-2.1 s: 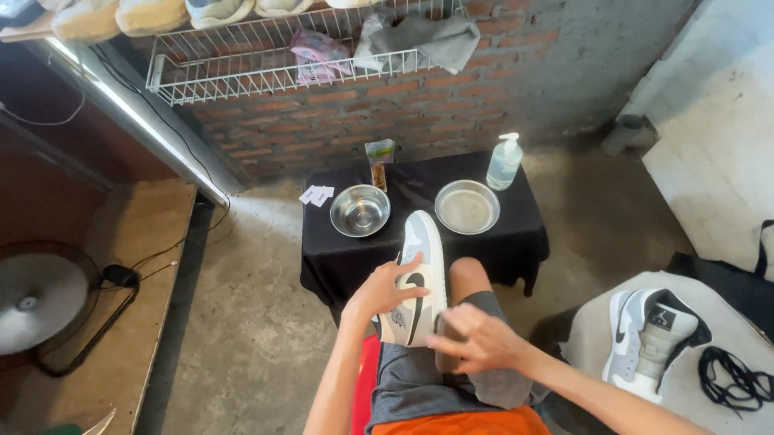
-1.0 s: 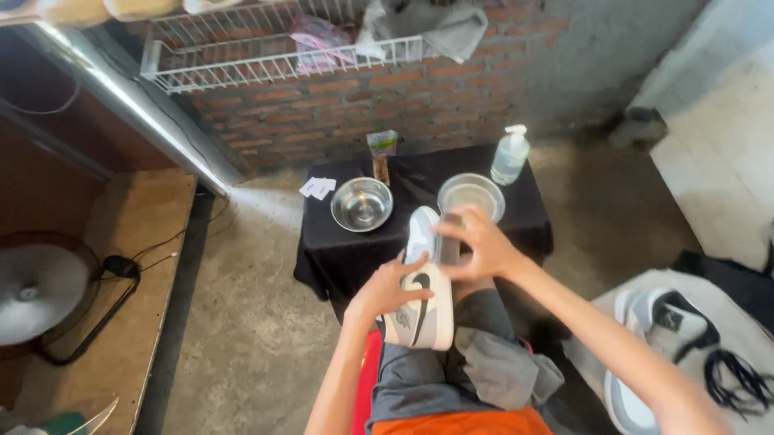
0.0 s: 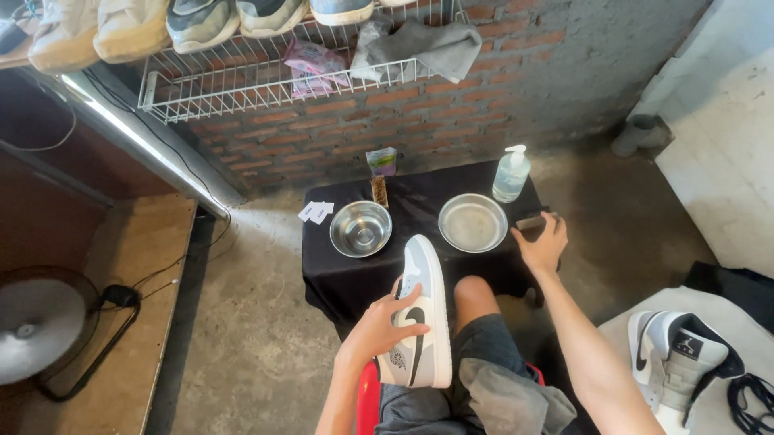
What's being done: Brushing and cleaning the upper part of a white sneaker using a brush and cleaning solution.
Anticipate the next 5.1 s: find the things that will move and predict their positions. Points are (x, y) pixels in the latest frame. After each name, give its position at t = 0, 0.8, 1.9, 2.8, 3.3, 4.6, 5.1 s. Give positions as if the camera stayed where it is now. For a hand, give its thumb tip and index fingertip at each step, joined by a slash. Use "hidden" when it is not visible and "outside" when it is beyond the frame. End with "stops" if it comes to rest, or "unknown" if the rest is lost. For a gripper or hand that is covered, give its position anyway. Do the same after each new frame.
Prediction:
grey cleaning cloth: (513, 398) (496, 308) (488, 388) (470, 383) (485, 373) (447, 339) (482, 228)
left hand: (427, 329)/(421, 286) (439, 327)/(410, 271) (433, 319)/(402, 259) (429, 319)/(401, 261) (434, 320)/(400, 262) (431, 327)/(397, 266) (437, 335)/(404, 269)
right hand: (513, 227)/(543, 212) (485, 289)/(495, 257) (475, 369)/(463, 327) (464, 408)/(452, 376) (480, 372)/(496, 347) (429, 313)/(437, 293) (465, 215)/(464, 195)

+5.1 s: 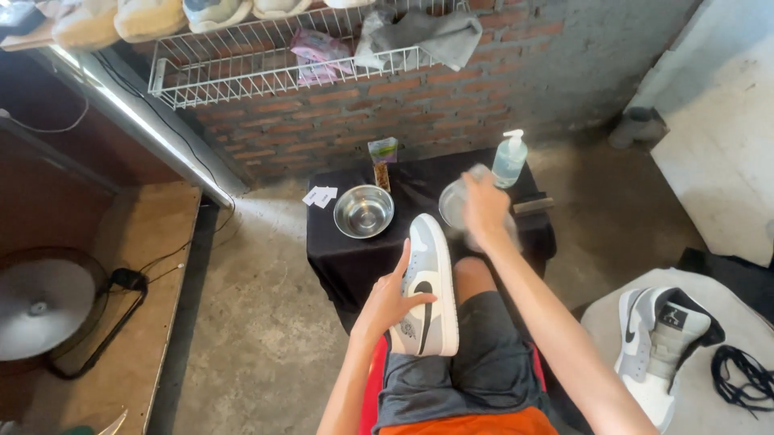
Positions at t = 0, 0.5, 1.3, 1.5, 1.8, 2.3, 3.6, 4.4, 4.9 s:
white and grey high-top sneaker: (429, 286) (433, 288) (437, 256) (440, 260) (431, 250) (430, 244) stops
dark rectangular shoe brush: (532, 205) (532, 205) (532, 205) (532, 205) (538, 205) (536, 199) (468, 190) (476, 194) (477, 200)
grey cleaning cloth: (481, 208) (504, 363) stops
left hand: (438, 302)/(407, 242) (436, 316)/(422, 258) (470, 294)/(417, 196) (472, 291)/(430, 202) (461, 281)/(414, 196) (461, 276)/(414, 194) (459, 273)/(412, 192) (460, 269)/(414, 186) (461, 268)/(415, 187)
right hand: (465, 196)/(465, 177) (469, 297)/(477, 249) (436, 309)/(445, 216) (475, 288)/(474, 202) (516, 208)/(561, 192) (515, 201)/(551, 190) (450, 196)/(470, 174) (459, 199)/(486, 181) (457, 210)/(485, 195)

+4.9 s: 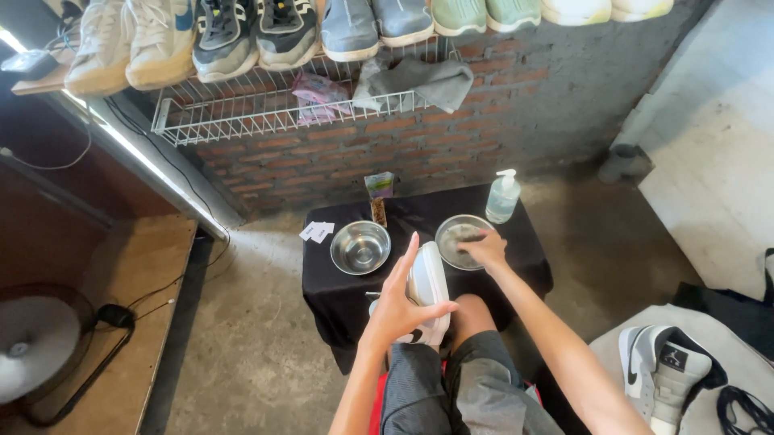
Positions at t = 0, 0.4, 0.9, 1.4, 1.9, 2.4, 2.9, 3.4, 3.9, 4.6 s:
white and grey high-top sneaker: (426, 285) (428, 287) (429, 291) (430, 297) (439, 308) (447, 317) stops
dark rectangular shoe brush: (472, 238) (471, 237) (477, 233) (480, 241) (475, 323) (477, 345) (470, 340) (475, 322) (476, 316) (478, 291)
left hand: (458, 314)/(411, 232) (459, 313)/(413, 232) (463, 317)/(419, 234) (464, 309)/(420, 235) (469, 337)/(444, 260) (479, 337)/(455, 264) (471, 336)/(449, 263) (472, 336)/(450, 257) (473, 337)/(452, 259) (485, 336)/(455, 259)
right hand: (453, 248)/(479, 233) (455, 247)/(478, 229) (459, 237)/(483, 215) (461, 245)/(481, 217) (472, 345)/(459, 273) (476, 359)/(454, 315) (472, 363)/(442, 308) (462, 356)/(441, 288) (465, 345)/(445, 279) (471, 321)/(455, 253)

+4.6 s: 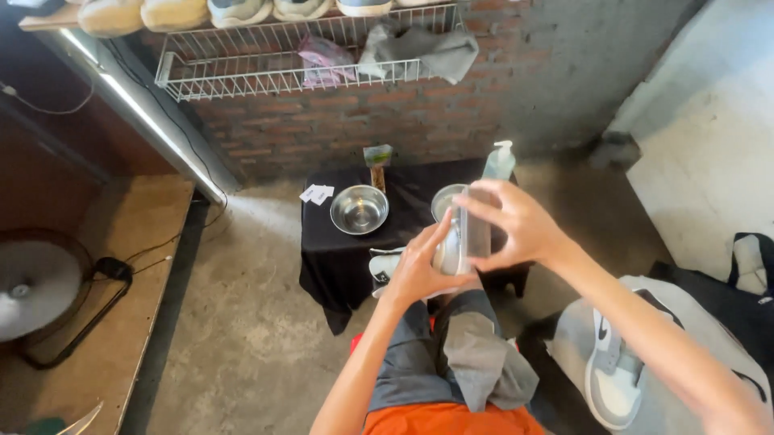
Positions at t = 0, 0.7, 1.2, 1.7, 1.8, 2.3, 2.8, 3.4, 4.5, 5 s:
white and grey high-top sneaker: (444, 257) (444, 261) (444, 259) (444, 260) (444, 261) (441, 268) (451, 271) (448, 270) (450, 272) (442, 263)
dark rectangular shoe brush: (476, 226) (475, 261) (476, 258) (475, 232) (475, 242) (469, 244) (464, 227) (458, 223) (453, 226) (470, 224)
left hand: (477, 281)/(455, 209) (464, 281)/(457, 214) (466, 285)/(448, 212) (476, 287)/(453, 216) (474, 286)/(455, 222) (476, 289)/(453, 223) (474, 303)/(442, 227) (475, 308)/(424, 225) (474, 312)/(419, 226) (468, 303)/(415, 212)
right hand: (466, 265)/(457, 200) (471, 297)/(454, 245) (470, 298)/(453, 239) (466, 268)/(450, 204) (466, 286)/(447, 220) (465, 288)/(442, 223) (460, 258)/(442, 211) (453, 244)/(436, 215) (443, 235)/(428, 229) (458, 266)/(454, 201)

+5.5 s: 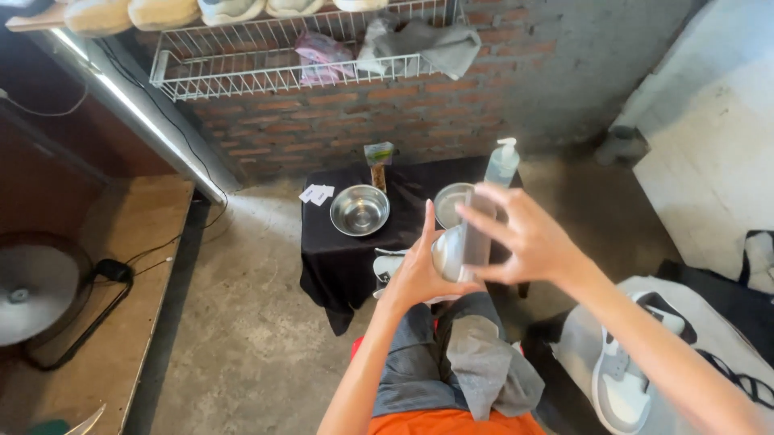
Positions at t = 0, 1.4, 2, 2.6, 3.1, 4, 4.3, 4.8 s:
dark rectangular shoe brush: (476, 232) (480, 245) (480, 242) (478, 240) (472, 273) (469, 240) (468, 226) (460, 220)
left hand: (476, 293)/(426, 202) (468, 296)/(425, 205) (464, 292)/(424, 205) (464, 295)/(438, 210) (454, 293)/(432, 212) (465, 299)/(438, 218) (463, 300)/(433, 221) (458, 299)/(422, 221)
right hand: (460, 270)/(457, 210) (464, 287)/(470, 230) (463, 287)/(468, 222) (461, 277)/(463, 208) (466, 307)/(457, 252) (455, 264)/(447, 200) (455, 241)/(449, 197) (453, 229)/(439, 197)

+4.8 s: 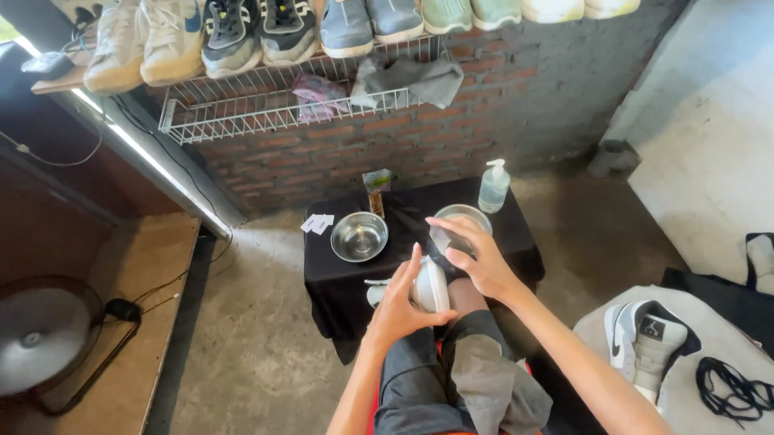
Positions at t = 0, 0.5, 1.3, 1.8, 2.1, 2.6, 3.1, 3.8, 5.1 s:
white and grey high-top sneaker: (428, 288) (431, 289) (424, 282) (430, 284) (422, 282) (417, 279) (419, 275) (419, 274) (439, 284)
dark rectangular shoe brush: (450, 242) (454, 239) (451, 237) (441, 233) (452, 234) (441, 233) (449, 241) (446, 257) (453, 228)
left hand: (455, 319)/(416, 245) (458, 324)/(422, 250) (452, 314)/(410, 240) (455, 314)/(417, 240) (449, 314)/(406, 241) (444, 311)/(399, 236) (445, 307)/(401, 232) (447, 300)/(410, 223) (465, 317)/(431, 242)
right hand: (443, 251)/(429, 222) (442, 247)/(438, 221) (446, 236)/(437, 216) (435, 236)/(422, 214) (446, 229)/(426, 217) (435, 223)/(421, 214) (441, 231)/(431, 229) (428, 304)/(421, 242) (444, 242)/(436, 215)

